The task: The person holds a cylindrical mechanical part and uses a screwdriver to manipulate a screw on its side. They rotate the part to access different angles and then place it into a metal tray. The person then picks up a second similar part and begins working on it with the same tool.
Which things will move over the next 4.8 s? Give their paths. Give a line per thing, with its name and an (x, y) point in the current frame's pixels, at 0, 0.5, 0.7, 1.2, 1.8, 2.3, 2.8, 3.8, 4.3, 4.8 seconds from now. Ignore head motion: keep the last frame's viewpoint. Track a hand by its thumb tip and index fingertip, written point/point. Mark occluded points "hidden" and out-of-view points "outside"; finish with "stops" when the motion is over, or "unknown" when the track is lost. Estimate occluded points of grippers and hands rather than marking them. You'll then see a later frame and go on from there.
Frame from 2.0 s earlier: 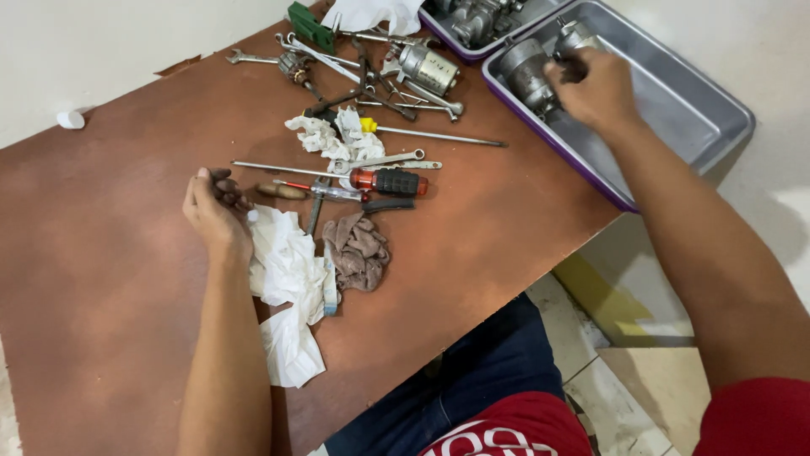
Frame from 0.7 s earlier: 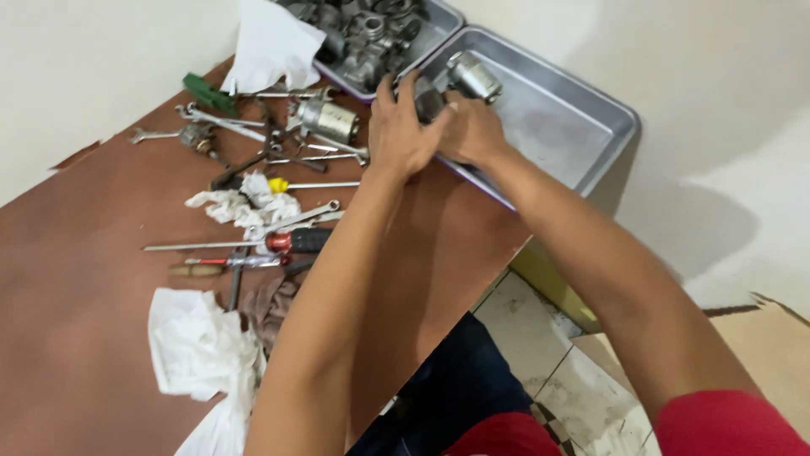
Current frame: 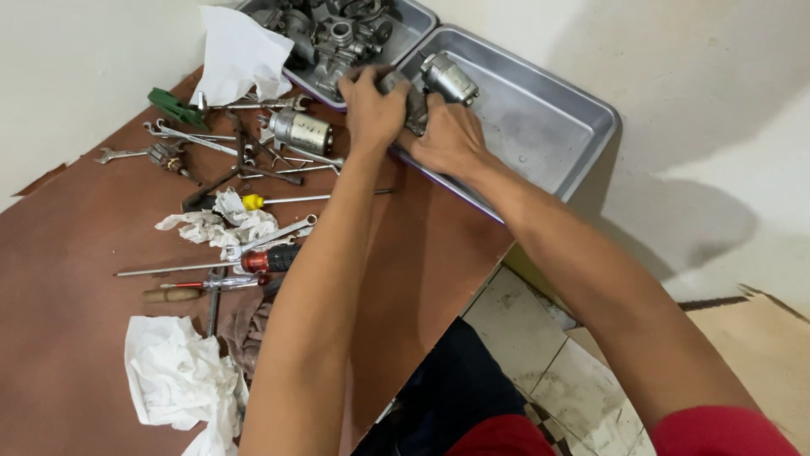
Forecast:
dark gray cylindrical starter motor: (405, 99) (318, 101) (208, 182) (125, 339) (120, 347) (124, 349) (127, 351) (143, 343) (147, 343) (137, 348)
small metal wrench: hidden hidden hidden (102, 313) (165, 352) (157, 362) (157, 370) (164, 327) (168, 353) (175, 324)
left hand: (404, 84)/(389, 72) (280, 58)/(256, 33) (182, 150)/(169, 128) (58, 320)/(95, 307) (48, 338)/(84, 322) (50, 340)/(90, 318) (62, 329)/(100, 324) (69, 323)/(110, 306) (78, 324)/(116, 311) (65, 337)/(87, 329)
right hand: (398, 132)/(431, 122) (310, 149)/(333, 110) (207, 230)/(230, 193) (95, 327)/(103, 321) (166, 353)/(157, 361) (159, 369)/(153, 384) (154, 366)/(159, 375) (158, 314)/(167, 318) (159, 353)/(161, 347) (172, 301)/(181, 312)

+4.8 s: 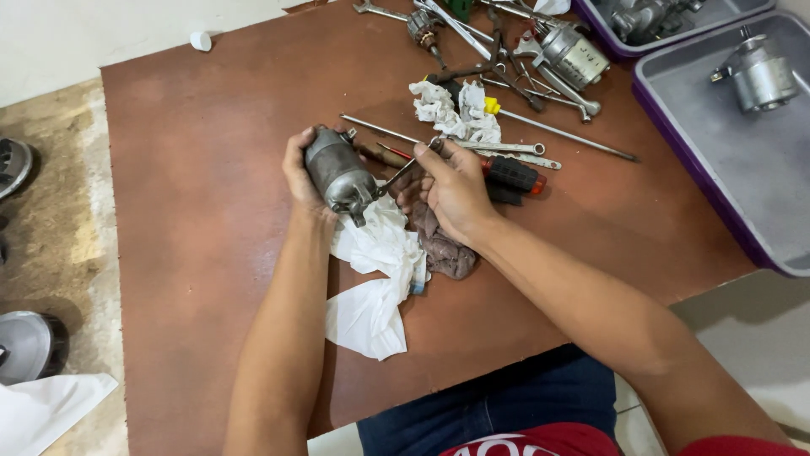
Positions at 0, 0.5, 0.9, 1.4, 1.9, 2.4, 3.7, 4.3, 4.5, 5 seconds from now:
dark gray cylindrical starter motor: (339, 172) (337, 172) (341, 171) (339, 170) (338, 174) (339, 173) (336, 173) (337, 172) (338, 177) (338, 193)
small metal wrench: (410, 166) (411, 166) (405, 176) (400, 184) (397, 192) (396, 202) (396, 193) stops
left hand: (307, 131)/(320, 134) (301, 131)/(315, 133) (306, 131)/(317, 132) (306, 133)/(317, 134) (301, 134)/(311, 134) (299, 136)/(311, 138) (295, 138)/(305, 140) (293, 143)/(304, 142) (293, 144)/(306, 144) (318, 159)/(308, 159)
right hand: (419, 144)/(420, 158) (419, 147)/(420, 160) (398, 175)/(402, 170) (386, 190)/(404, 199) (382, 194)/(402, 197) (387, 195)/(392, 191) (386, 192)/(396, 191) (387, 186)/(408, 201) (390, 188)/(416, 204) (392, 203)/(417, 211)

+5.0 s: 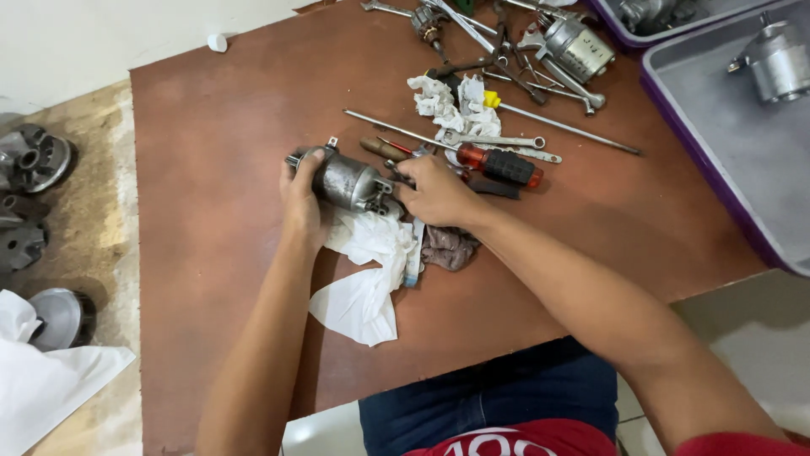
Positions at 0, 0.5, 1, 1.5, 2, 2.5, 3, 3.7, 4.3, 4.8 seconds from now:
dark gray cylindrical starter motor: (343, 181) (343, 187) (337, 185) (333, 187) (334, 186) (332, 187) (329, 193) stops
small metal wrench: (400, 176) (393, 183) (389, 168) (384, 161) (378, 158) (384, 159) (388, 139) (361, 157) (381, 145) (362, 159)
left hand: (323, 148)/(314, 149) (332, 152)/(315, 150) (321, 153)/(297, 153) (318, 166)/(289, 155) (319, 162)/(304, 165) (315, 164)/(300, 168) (310, 172)/(302, 176) stops
right hand: (393, 191)/(417, 198) (397, 196)/(409, 197) (389, 189)/(404, 191) (380, 181)/(395, 183) (378, 177)/(404, 190) (383, 185)/(381, 176) (372, 132)/(381, 135) (344, 170)/(360, 168) (366, 138)/(375, 143) (352, 174)/(364, 170)

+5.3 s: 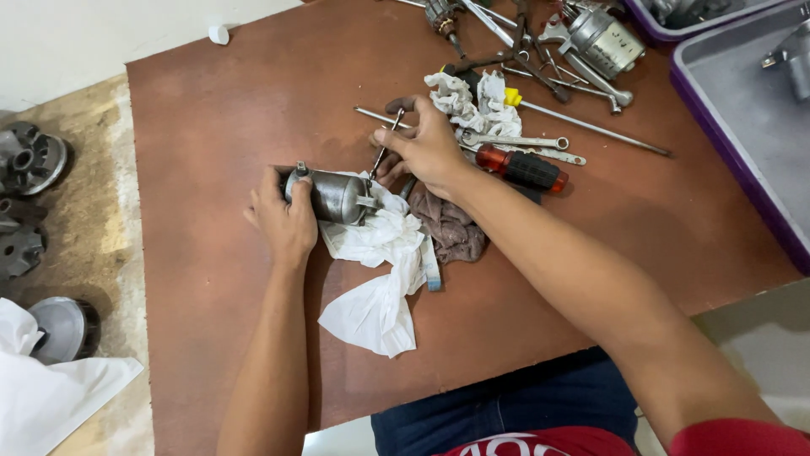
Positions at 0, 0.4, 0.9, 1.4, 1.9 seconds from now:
small metal wrench: (386, 142) (385, 146) (381, 148) (365, 148) (387, 144)
right hand: (379, 132)/(392, 108) (375, 137)/(386, 118) (374, 141)/(382, 116) (349, 162)/(349, 120) (379, 141)/(388, 119)

